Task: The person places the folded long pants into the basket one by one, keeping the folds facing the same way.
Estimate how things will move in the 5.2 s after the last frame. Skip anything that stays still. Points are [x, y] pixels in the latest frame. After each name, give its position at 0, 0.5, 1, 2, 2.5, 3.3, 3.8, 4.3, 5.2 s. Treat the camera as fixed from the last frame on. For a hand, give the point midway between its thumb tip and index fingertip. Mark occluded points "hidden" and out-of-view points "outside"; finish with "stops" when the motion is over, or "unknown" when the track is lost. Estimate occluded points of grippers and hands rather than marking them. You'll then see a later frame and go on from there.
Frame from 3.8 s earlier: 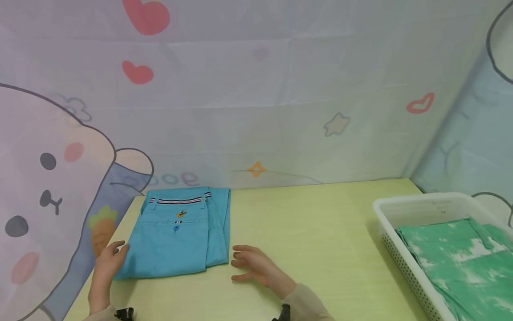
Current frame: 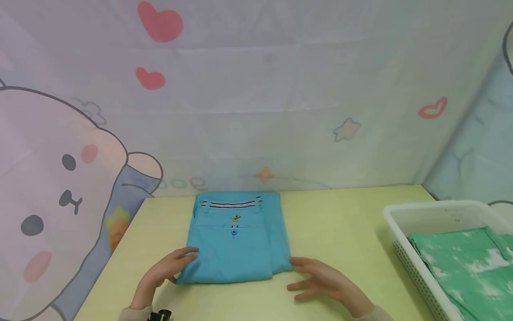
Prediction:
folded light blue pants: [236, 239] [246, 241] [260, 243] [278, 248] [283, 249] stops
left hand: [201, 246] [212, 250] [221, 252] [235, 258] [240, 262] [240, 262] [238, 255] [238, 244] [235, 235]
right hand: [289, 257] [301, 259] [317, 261] [337, 268] [343, 270] [344, 267] [341, 259] [338, 246] [330, 236]

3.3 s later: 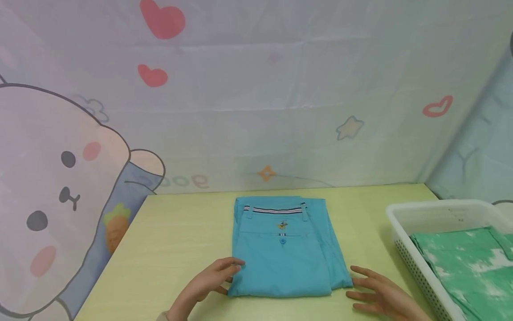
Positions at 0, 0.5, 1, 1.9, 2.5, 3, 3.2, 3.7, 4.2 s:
left hand: [242, 260] [239, 253] [239, 242] [237, 233] [238, 234] [236, 237] stops
right hand: [346, 266] [342, 257] [339, 244] [332, 235] [332, 238] [327, 246] [326, 246] [325, 246] [322, 249]

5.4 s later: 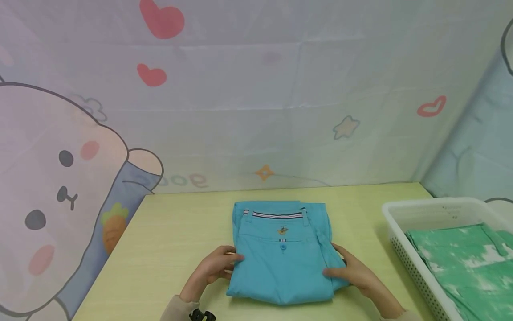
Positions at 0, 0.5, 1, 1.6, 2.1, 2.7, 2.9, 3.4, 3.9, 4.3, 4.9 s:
folded light blue pants: [285, 252] [286, 254] [287, 256] [288, 259] [290, 259] [293, 257] [292, 257] [296, 255] [304, 252] [310, 250] [321, 248]
left hand: [240, 248] [242, 249] [245, 246] [248, 249] [247, 246] [247, 245] [247, 244] [250, 243] [257, 241] [262, 239] [270, 238]
right hand: [321, 251] [323, 256] [323, 258] [325, 258] [325, 260] [327, 255] [327, 255] [331, 253] [340, 252] [348, 253] [360, 255]

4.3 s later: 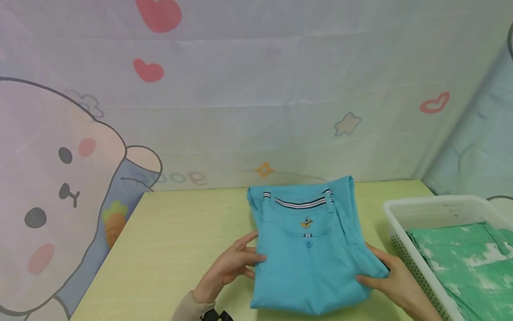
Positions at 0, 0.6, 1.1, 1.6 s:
folded light blue pants: [311, 249] [322, 247] [329, 248] [342, 248]
left hand: [262, 238] [270, 237] [276, 237] [286, 238]
right hand: [349, 252] [361, 254] [368, 255] [384, 259]

